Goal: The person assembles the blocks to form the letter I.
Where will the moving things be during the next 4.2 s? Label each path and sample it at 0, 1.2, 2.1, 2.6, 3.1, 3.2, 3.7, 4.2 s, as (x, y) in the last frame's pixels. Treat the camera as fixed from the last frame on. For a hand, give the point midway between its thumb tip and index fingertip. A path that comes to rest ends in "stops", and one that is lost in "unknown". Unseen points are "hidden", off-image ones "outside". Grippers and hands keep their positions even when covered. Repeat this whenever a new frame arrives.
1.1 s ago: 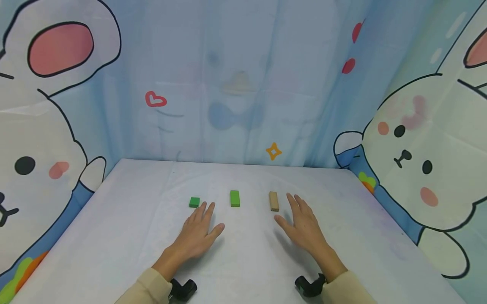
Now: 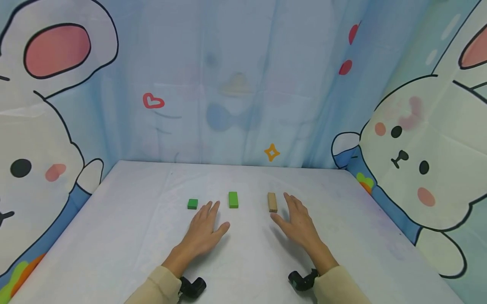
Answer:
left hand: (237, 210) (243, 207) (245, 203) (246, 201) stops

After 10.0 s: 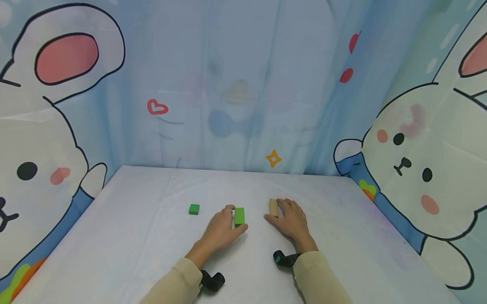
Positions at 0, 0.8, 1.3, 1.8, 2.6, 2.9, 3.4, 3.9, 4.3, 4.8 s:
long light green block: (240, 216) (238, 219) (239, 223) (237, 225) (240, 232) (240, 235) (240, 242) (239, 245) stops
left hand: (254, 214) (253, 216) (253, 220) (252, 223) (254, 229) (254, 231) (255, 238) (254, 242) stops

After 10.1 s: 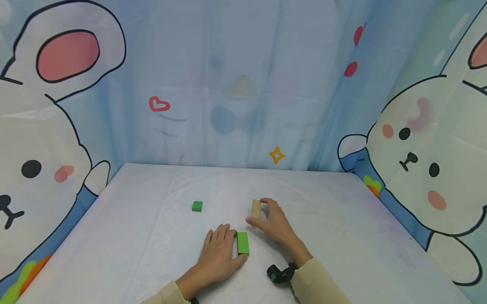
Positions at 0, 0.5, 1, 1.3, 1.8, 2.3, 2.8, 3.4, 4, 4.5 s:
natural wood block: (256, 209) (251, 213) (247, 216) (246, 216) (246, 218) (245, 219) (243, 220) stops
right hand: (268, 207) (262, 210) (258, 213) (257, 214) (262, 209) unknown

